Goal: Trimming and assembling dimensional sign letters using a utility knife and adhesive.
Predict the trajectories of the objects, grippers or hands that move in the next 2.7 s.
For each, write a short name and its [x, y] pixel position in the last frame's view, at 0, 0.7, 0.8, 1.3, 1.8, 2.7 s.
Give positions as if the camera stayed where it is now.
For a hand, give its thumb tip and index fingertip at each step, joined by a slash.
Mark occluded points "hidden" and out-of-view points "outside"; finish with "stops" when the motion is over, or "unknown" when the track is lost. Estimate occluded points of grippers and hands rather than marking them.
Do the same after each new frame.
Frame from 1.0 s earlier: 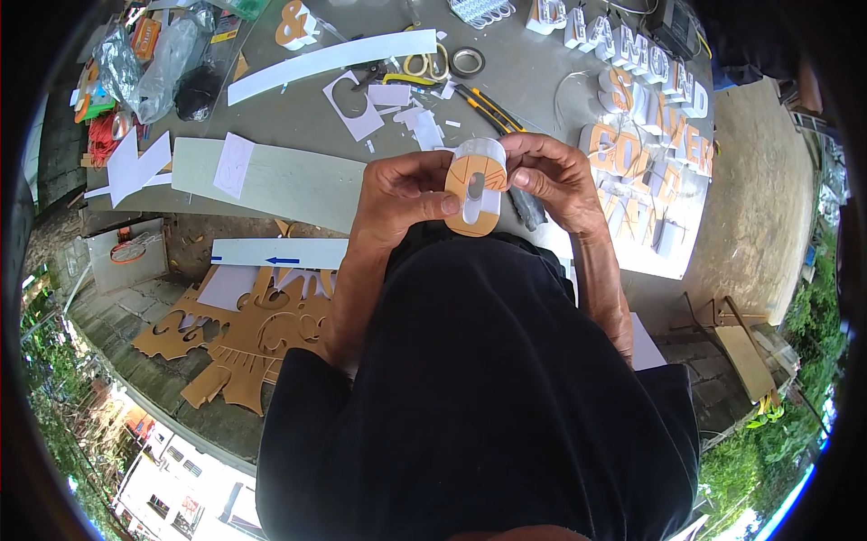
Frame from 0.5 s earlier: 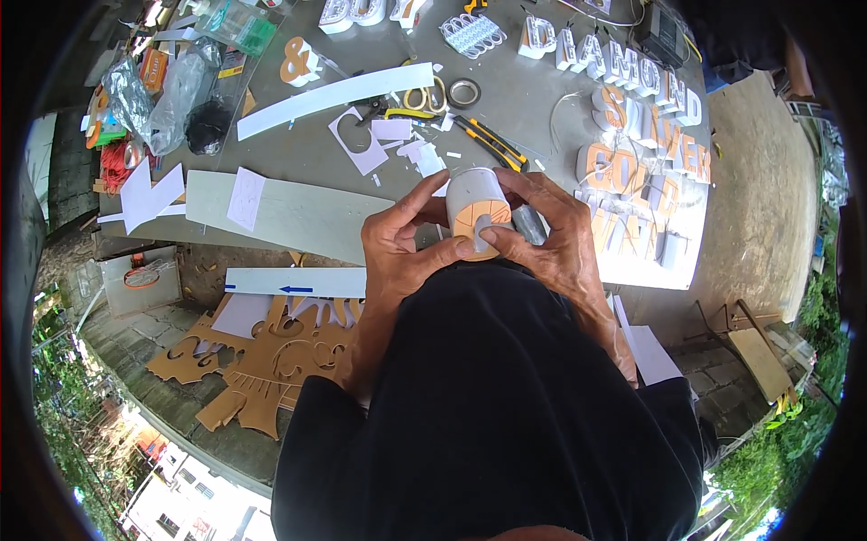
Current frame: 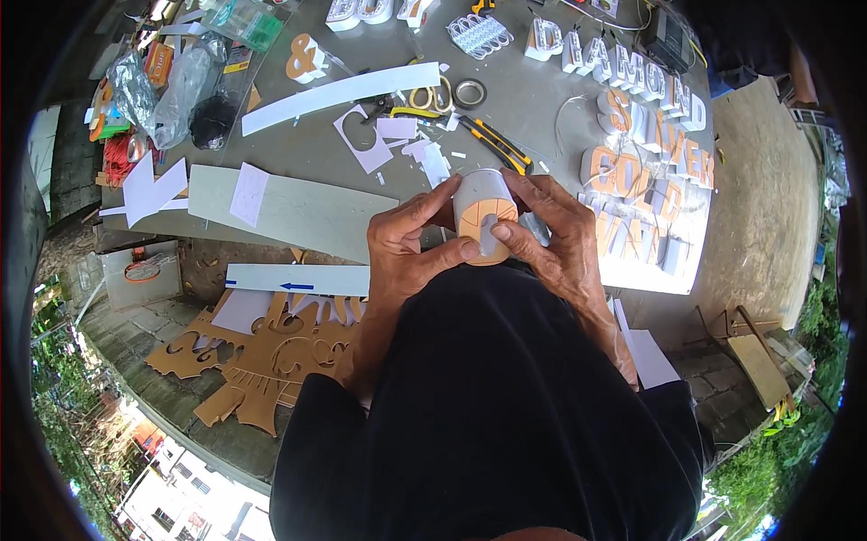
brown and white dimensional letter C: [485, 219] [480, 234] [484, 237] [492, 244] [502, 248] [485, 220]
left hand: [475, 248]/[455, 176] [455, 242]/[465, 194] [462, 247]/[468, 195] [471, 255]/[476, 196] [487, 270]/[482, 199] [470, 226]/[468, 184]
right hand: [492, 234]/[506, 176] [526, 203]/[502, 213] [527, 213]/[503, 224] [532, 221]/[505, 221] [535, 230]/[507, 216] [534, 182]/[505, 190]

